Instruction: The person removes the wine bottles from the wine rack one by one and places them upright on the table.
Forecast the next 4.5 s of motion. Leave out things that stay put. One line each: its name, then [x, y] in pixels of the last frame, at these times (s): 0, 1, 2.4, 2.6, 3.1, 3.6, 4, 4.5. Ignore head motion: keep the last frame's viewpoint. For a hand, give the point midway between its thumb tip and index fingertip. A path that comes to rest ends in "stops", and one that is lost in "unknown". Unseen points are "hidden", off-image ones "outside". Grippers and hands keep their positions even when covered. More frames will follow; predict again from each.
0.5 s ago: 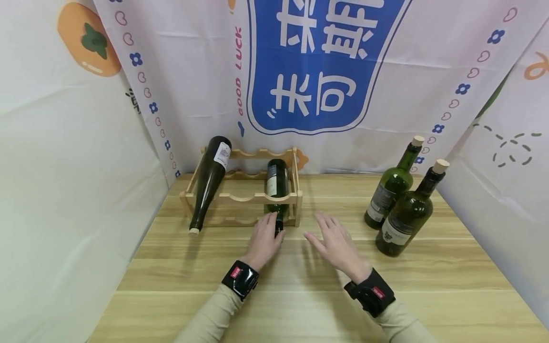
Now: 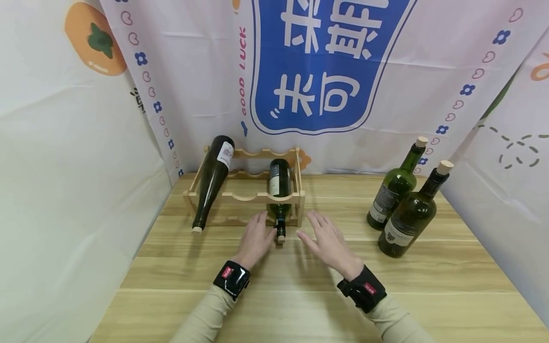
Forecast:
left hand: [264, 220] [247, 221] [201, 234] [195, 235] [192, 210] [201, 200] stops

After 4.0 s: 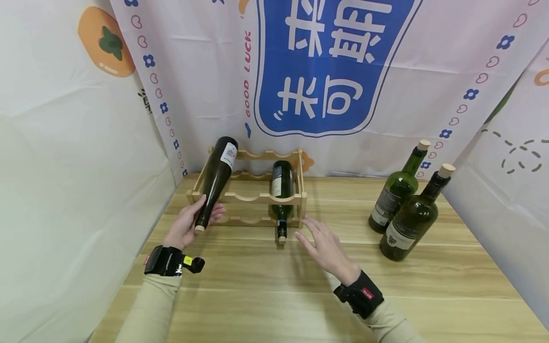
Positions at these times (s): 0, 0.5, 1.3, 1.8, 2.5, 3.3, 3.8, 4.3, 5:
dark tapered wine bottle with white label: [217, 177] [217, 177] [218, 179] [221, 177] [236, 174] [246, 180] [251, 182] [257, 181] [261, 180]
left hand: [206, 199] [207, 201] [209, 204] [212, 204] [226, 205] [239, 213] [246, 215] [253, 215] [259, 215]
right hand: [291, 227] [290, 227] [279, 222] [264, 207] [251, 177] [241, 178] [245, 179] [252, 178] [257, 178]

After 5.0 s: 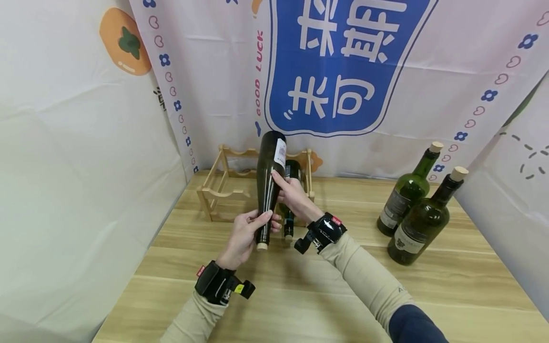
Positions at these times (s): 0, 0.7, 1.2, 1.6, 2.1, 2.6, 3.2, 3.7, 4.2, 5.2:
dark tapered wine bottle with white label: [269, 178] [275, 180] [279, 179] [281, 179] [284, 179] [287, 180] [292, 180] [295, 181] [299, 181] [307, 181]
left hand: [266, 212] [271, 213] [276, 213] [279, 213] [282, 213] [286, 214] [290, 214] [293, 215] [297, 215] [305, 215]
right hand: [265, 176] [270, 176] [275, 176] [277, 177] [280, 176] [283, 177] [287, 178] [291, 177] [294, 178] [302, 178]

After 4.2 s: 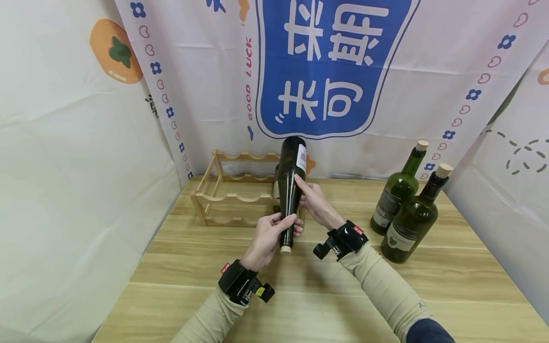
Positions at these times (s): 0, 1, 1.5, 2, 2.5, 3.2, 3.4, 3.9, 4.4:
dark tapered wine bottle with white label: [291, 183] [298, 182] [302, 182] [304, 182] [308, 183] [312, 185] [313, 185] [317, 187] [319, 188]
left hand: [289, 216] [297, 216] [300, 216] [303, 217] [307, 218] [311, 219] [312, 219] [315, 220] [317, 221]
right hand: [286, 180] [294, 180] [297, 180] [300, 180] [304, 181] [308, 181] [309, 182] [312, 183] [315, 185]

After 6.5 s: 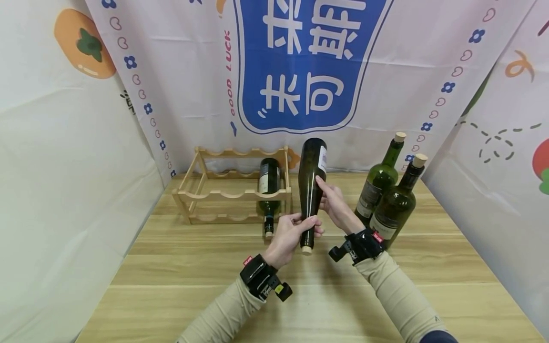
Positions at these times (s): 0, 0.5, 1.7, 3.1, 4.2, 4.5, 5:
dark tapered wine bottle with white label: [311, 184] [316, 185] [316, 185] [333, 174] [353, 179] [356, 178] [358, 177]
left hand: [310, 217] [312, 215] [310, 208] [319, 193] [338, 199] [341, 197] [343, 196]
right hand: [307, 181] [320, 185] [302, 192] [326, 162] [349, 159] [353, 158] [357, 157]

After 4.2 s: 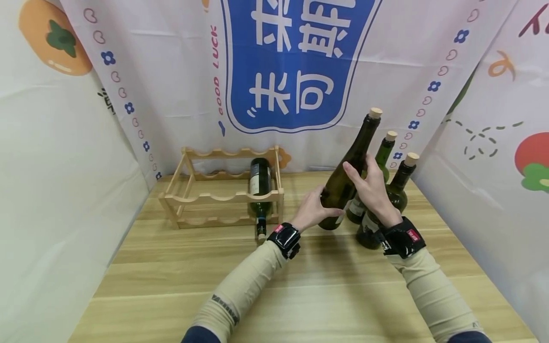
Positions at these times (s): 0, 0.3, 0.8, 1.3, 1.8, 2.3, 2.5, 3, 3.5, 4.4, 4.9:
left hand: [331, 199] [334, 197] [335, 196] [337, 195] [337, 195] [335, 196] [333, 196] [332, 198] [332, 198] [318, 197] [299, 209]
right hand: [342, 159] [346, 158] [350, 157] [349, 156] [345, 157] [341, 159] [340, 159] [340, 159] [342, 159] [336, 187] [316, 198]

